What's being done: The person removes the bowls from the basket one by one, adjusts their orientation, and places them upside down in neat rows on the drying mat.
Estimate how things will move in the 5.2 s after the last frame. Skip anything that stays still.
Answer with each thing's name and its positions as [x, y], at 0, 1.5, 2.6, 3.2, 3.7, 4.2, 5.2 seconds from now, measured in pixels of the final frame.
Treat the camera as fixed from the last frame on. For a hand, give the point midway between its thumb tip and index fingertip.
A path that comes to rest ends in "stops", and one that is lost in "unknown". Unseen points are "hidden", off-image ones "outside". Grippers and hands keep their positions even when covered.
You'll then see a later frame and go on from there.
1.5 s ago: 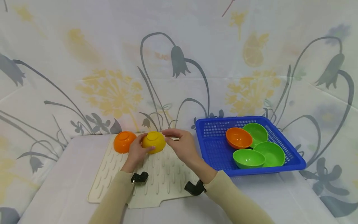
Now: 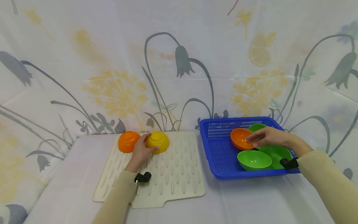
green plastic bowl: [255, 161] [254, 160] [254, 153] [240, 151] [228, 155] [218, 160] [201, 165]
left hand: [157, 140] [156, 140] [157, 140] [157, 139] [157, 139] [156, 138] [186, 160]
right hand: [251, 142] [263, 152] [258, 143] [244, 141] [233, 143] [223, 147] [209, 150]

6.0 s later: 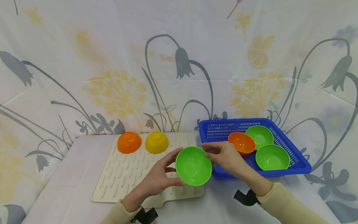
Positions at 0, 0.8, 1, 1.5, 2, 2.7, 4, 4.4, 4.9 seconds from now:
green plastic bowl: [194, 166] [191, 163] [190, 164] [187, 164] [187, 167] [186, 168] [177, 164] [174, 158] [175, 149]
left hand: [187, 164] [181, 163] [181, 164] [179, 166] [180, 171] [176, 165] [173, 163] [171, 158] [173, 150]
right hand: [204, 150] [205, 151] [205, 152] [202, 153] [197, 156] [197, 159] [186, 162] [182, 155] [185, 148]

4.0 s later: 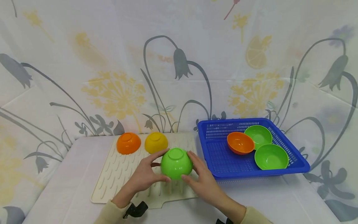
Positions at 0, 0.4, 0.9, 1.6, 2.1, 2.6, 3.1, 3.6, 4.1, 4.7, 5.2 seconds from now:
green plastic bowl: [176, 164] [173, 158] [174, 150] [178, 145] stops
left hand: [172, 163] [170, 159] [172, 150] [176, 143] [178, 142] stops
right hand: [185, 162] [181, 156] [184, 149] [187, 143] [188, 142] [187, 141] [187, 140] [183, 136] [185, 124] [220, 110] [243, 121]

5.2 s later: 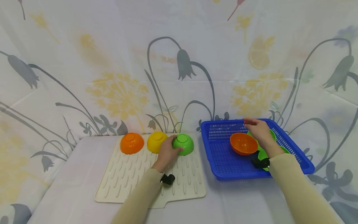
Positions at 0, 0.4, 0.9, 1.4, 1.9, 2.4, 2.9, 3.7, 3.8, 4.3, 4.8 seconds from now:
orange plastic bowl: [244, 144] [244, 144] [241, 145] [238, 149] [236, 144] [231, 138] [223, 141] [211, 152] [209, 153] [204, 161] [198, 166]
right hand: [246, 121] [248, 130] [246, 135] [244, 140] [244, 137] [240, 133] [233, 135] [220, 143] [219, 144] [213, 150] [208, 154]

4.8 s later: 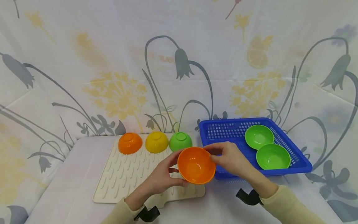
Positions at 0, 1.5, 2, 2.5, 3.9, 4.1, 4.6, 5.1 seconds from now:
orange plastic bowl: [196, 166] [190, 168] [189, 172] [189, 165] [186, 171] [185, 170] [183, 175] [180, 172]
left hand: [190, 164] [183, 165] [183, 169] [179, 163] [178, 173] [177, 169] stops
right hand: [207, 153] [202, 155] [199, 156] [202, 154] [193, 162] stops

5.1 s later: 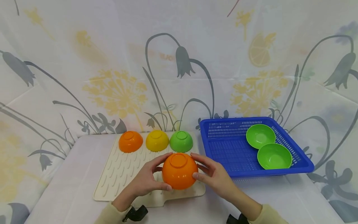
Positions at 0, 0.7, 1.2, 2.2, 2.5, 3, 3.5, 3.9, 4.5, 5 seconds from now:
orange plastic bowl: [180, 171] [175, 168] [164, 167] [131, 167] [124, 167] [121, 168] stops
left hand: [175, 168] [172, 165] [162, 167] [129, 168] [122, 168] stops
right hand: [193, 163] [186, 166] [174, 165] [142, 163] [136, 166] [133, 170] [134, 169] [135, 167] [144, 158] [162, 147]

